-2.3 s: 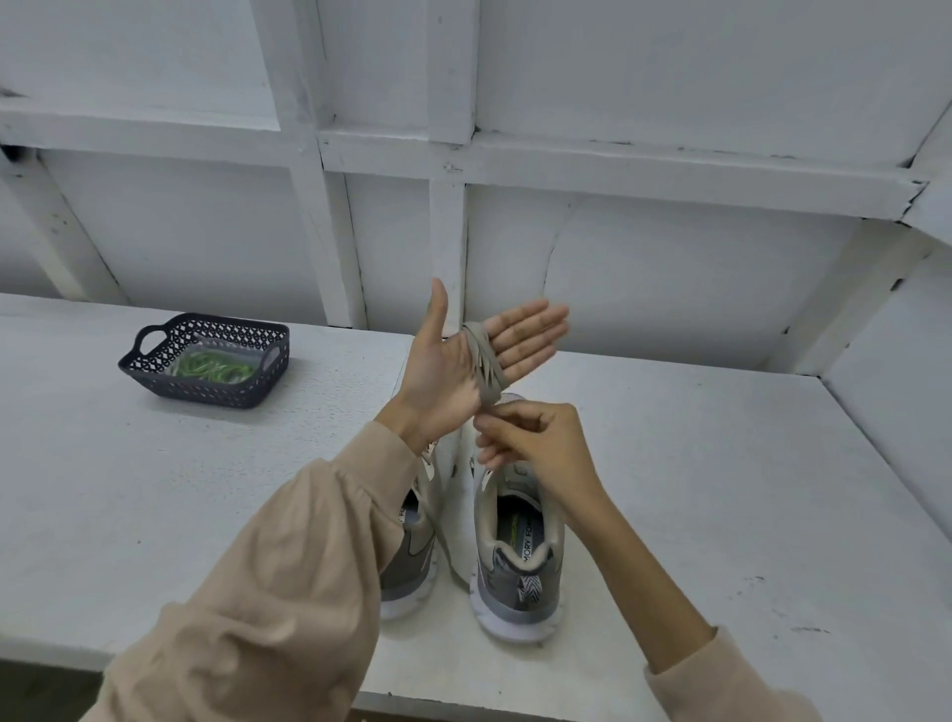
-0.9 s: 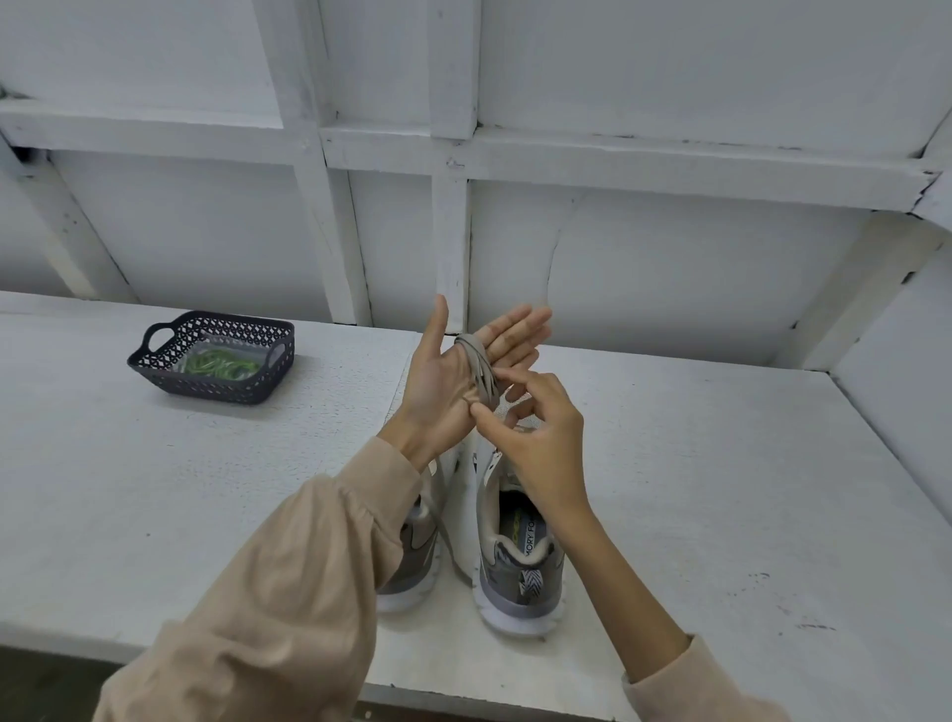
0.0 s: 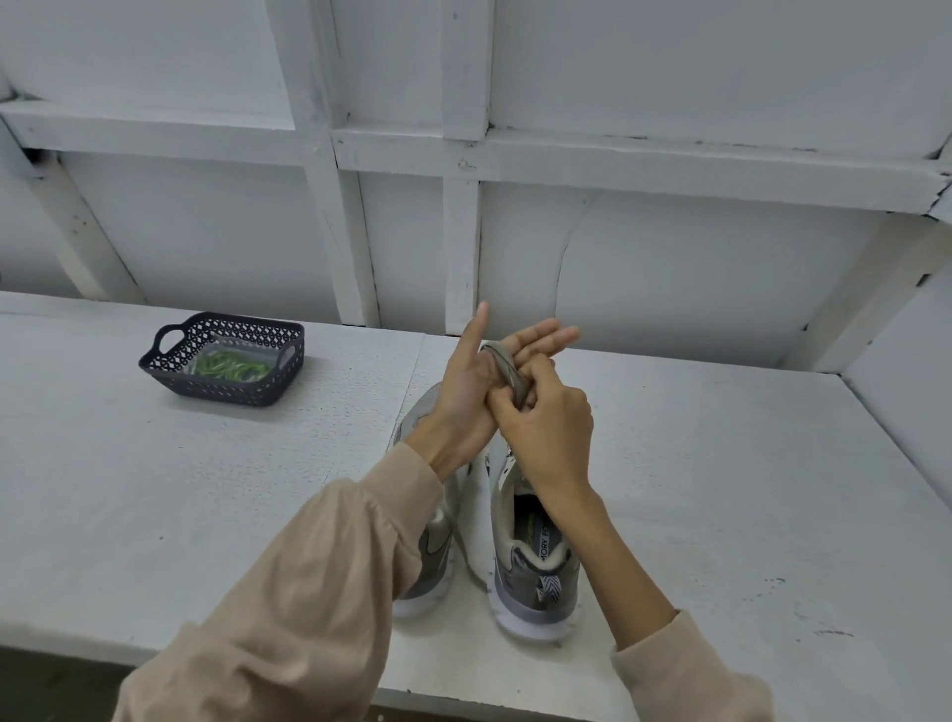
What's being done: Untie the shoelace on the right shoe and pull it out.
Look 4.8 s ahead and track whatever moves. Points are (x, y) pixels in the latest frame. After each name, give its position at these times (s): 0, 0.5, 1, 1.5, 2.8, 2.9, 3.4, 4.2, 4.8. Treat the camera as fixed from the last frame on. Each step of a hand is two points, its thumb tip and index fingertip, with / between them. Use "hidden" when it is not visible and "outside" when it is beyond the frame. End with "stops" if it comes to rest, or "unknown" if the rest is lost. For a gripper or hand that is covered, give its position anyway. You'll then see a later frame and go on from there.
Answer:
grey shoelace: (507, 371) (487, 380) (512, 428) (508, 427) (505, 394) (508, 395) (518, 403) (691, 432) (687, 462)
left hand: (491, 307)/(559, 331) (512, 369)/(528, 317) (554, 408)/(571, 394) (530, 365)/(519, 424) (483, 349)/(479, 415) (481, 350)/(483, 416) (489, 358)/(497, 415) (673, 411)/(669, 432) (669, 446)/(648, 441)
right hand: (504, 386)/(519, 393) (531, 389)/(535, 385) (532, 423)/(528, 420) (530, 378)/(513, 431) (509, 429)/(495, 428) (510, 431)/(497, 431) (521, 437)/(511, 433) (703, 448)/(704, 445) (713, 474)/(716, 474)

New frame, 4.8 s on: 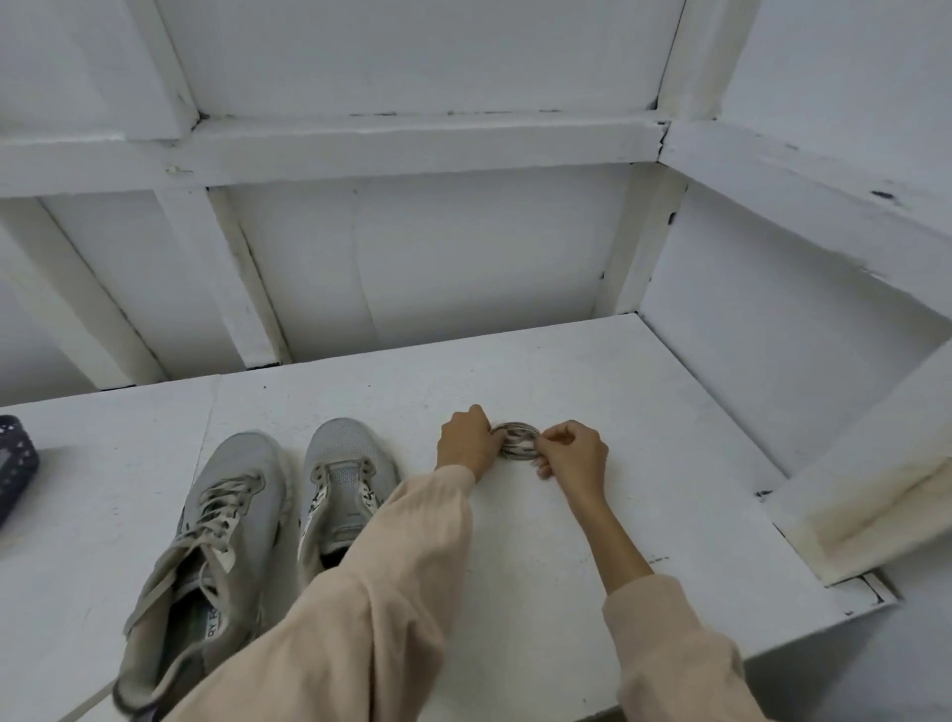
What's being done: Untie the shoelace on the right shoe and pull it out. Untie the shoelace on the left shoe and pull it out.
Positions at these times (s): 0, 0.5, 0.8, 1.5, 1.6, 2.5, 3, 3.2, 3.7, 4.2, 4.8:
grey shoelace: (217, 514) (217, 514) (217, 514) (240, 533) (242, 534) (234, 533) (236, 525) (233, 524) (209, 511) (182, 552) (219, 520)
grey sneaker with white sole: (345, 506) (345, 506) (345, 506) (345, 506) (345, 506) (345, 506) (345, 506) (345, 506) (345, 506) (319, 574) (291, 595)
left hand: (499, 429)/(481, 429) (457, 396)/(450, 407) (260, 435)/(264, 444) (164, 560)/(166, 560) (170, 556)/(167, 559) (152, 567)/(176, 546) (152, 570)/(173, 551) (156, 570)/(171, 551) (144, 565)/(187, 541) (131, 566)/(187, 545) (124, 577)/(193, 544)
right hand: (541, 444)/(544, 444) (512, 405)/(515, 394) (348, 416)/(333, 407) (220, 545)/(212, 553) (214, 528)/(214, 535) (220, 540)/(213, 549) (245, 511)/(237, 524) (228, 530)/(234, 532) (231, 502)/(235, 511) (284, 627)/(237, 492) (268, 491)/(261, 464)

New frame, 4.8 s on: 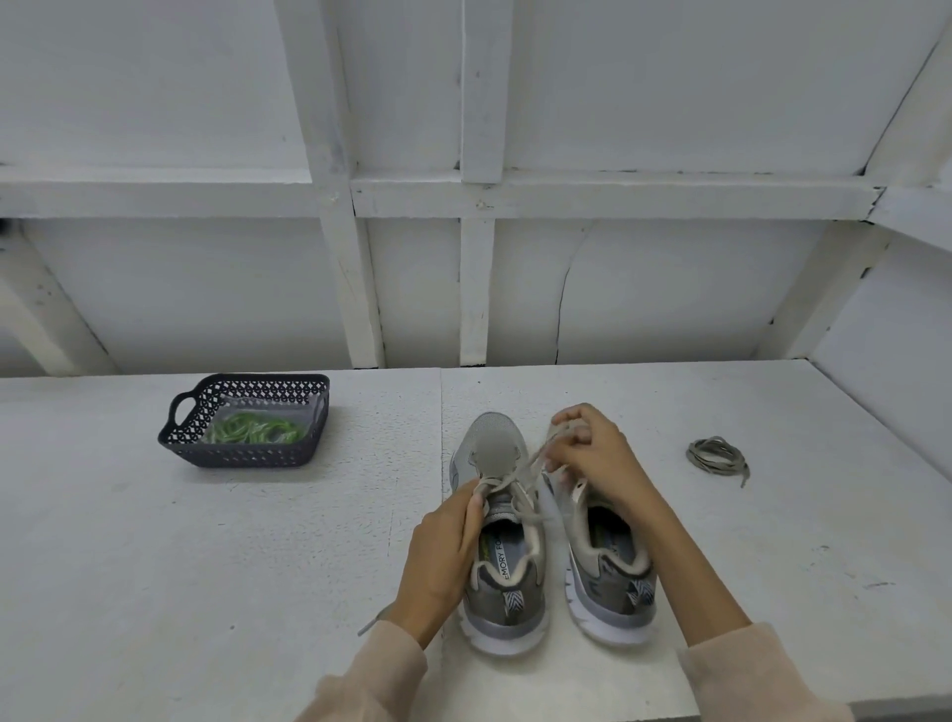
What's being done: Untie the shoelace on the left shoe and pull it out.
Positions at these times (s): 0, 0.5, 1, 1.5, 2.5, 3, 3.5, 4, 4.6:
grey shoelace: (524, 467) (517, 478) (509, 480) (511, 479) (489, 484) (486, 485) (495, 481) (494, 486) (464, 469)
left hand: (481, 492)/(500, 484) (481, 492)/(497, 482) (480, 494)/(499, 482) (479, 494)/(499, 486) (472, 499)/(489, 480) (470, 498)/(488, 480) (476, 491)/(482, 489) (478, 484)/(481, 490) (433, 451)/(438, 461)
right hand: (553, 453)/(551, 430) (548, 467)/(536, 452) (511, 494)/(512, 449) (534, 483)/(524, 467) (490, 482)/(483, 486) (475, 476)/(474, 476) (498, 493)/(513, 462) (517, 520)/(513, 474) (517, 520)/(522, 474)

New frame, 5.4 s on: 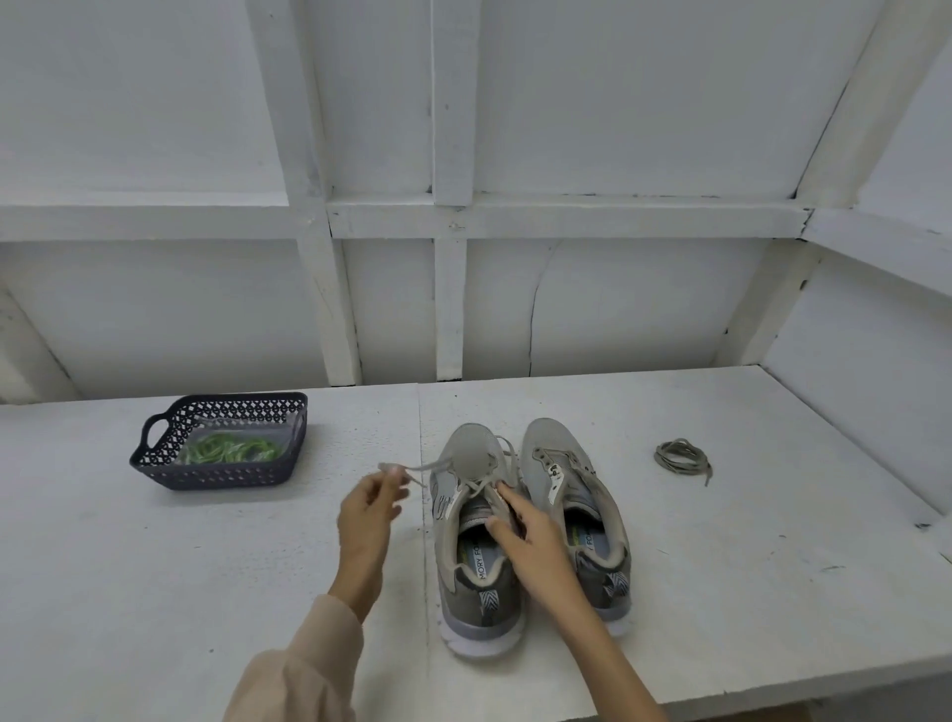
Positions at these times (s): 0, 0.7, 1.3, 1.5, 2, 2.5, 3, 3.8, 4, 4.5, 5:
grey shoelace: (439, 470) (481, 486) (479, 472) (479, 469) (483, 471) (480, 469) (483, 468) (485, 482) (494, 475) (480, 473) (485, 473)
left hand: (398, 467)/(410, 474) (467, 516)/(456, 485) (468, 514)/(452, 486) (465, 517)/(448, 486) (466, 517)/(454, 476) stops
right hand: (490, 515)/(494, 480) (494, 479)/(493, 487) (493, 480)/(493, 484) (496, 463)/(496, 472) (501, 458)/(502, 465) (490, 469)/(498, 471) (489, 472)/(497, 477) (489, 477)/(501, 484) (512, 444)/(514, 459) (492, 464)/(501, 481) (505, 465)/(509, 482)

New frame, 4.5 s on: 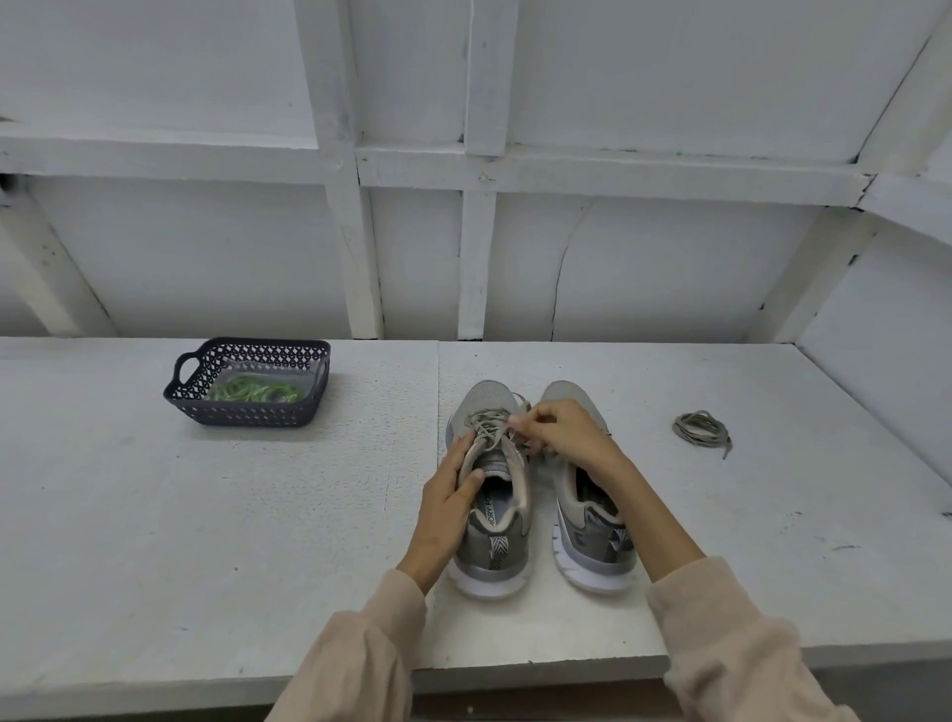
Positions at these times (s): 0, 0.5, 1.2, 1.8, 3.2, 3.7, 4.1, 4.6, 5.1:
grey shoelace: (495, 427) (500, 427) (481, 440) (477, 434) (475, 432) (465, 423) (464, 421) (459, 415) (498, 439)
left hand: (479, 472)/(475, 431) (479, 472)/(475, 431) (473, 435)/(470, 443) (471, 418)/(468, 431) (473, 425)/(479, 427) (450, 409)/(456, 411) (467, 418)/(473, 428) (457, 425)/(457, 424) (481, 461)/(478, 433)
right hand: (508, 418)/(516, 436) (521, 422)/(524, 438) (504, 464)/(503, 444) (503, 463)/(514, 429) (501, 465)/(511, 430) (500, 464)/(511, 429) (501, 466)/(511, 431) (502, 443)/(497, 439) (511, 431)/(508, 438)

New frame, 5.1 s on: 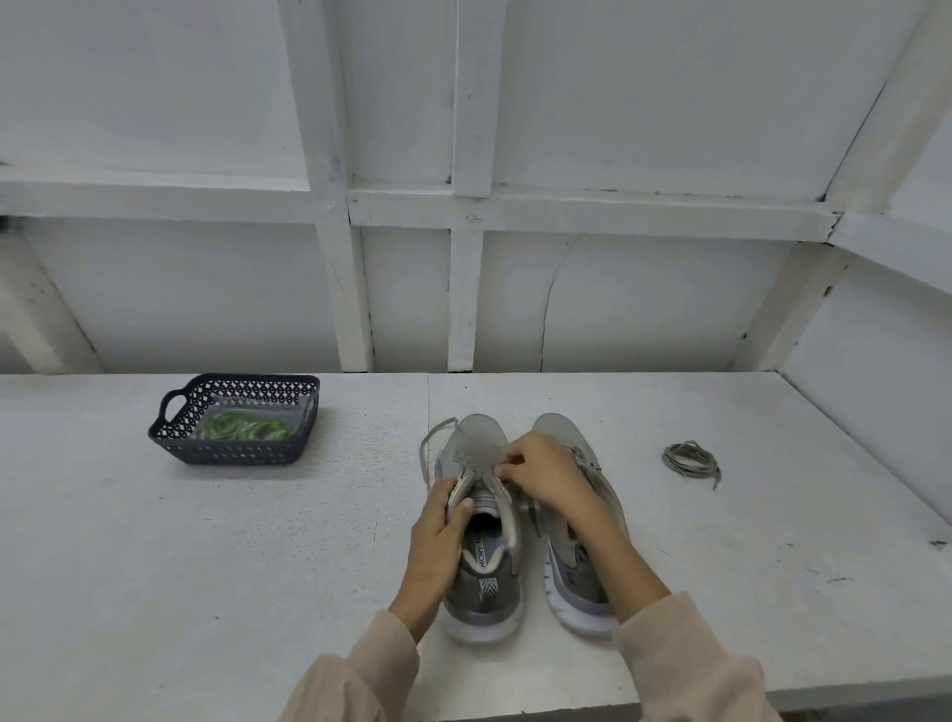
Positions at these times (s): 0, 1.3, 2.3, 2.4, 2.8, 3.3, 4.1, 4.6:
grey shoelace: (488, 475) (489, 473) (482, 458) (485, 457) (485, 456) (486, 459) (488, 457) (506, 447)
right hand: (500, 467)/(498, 474) (498, 466)/(500, 471) (497, 457)/(496, 460) (503, 444)/(502, 449) (500, 431)/(503, 445) (490, 465)/(502, 473) (507, 435)/(510, 444) (552, 394)/(544, 399)

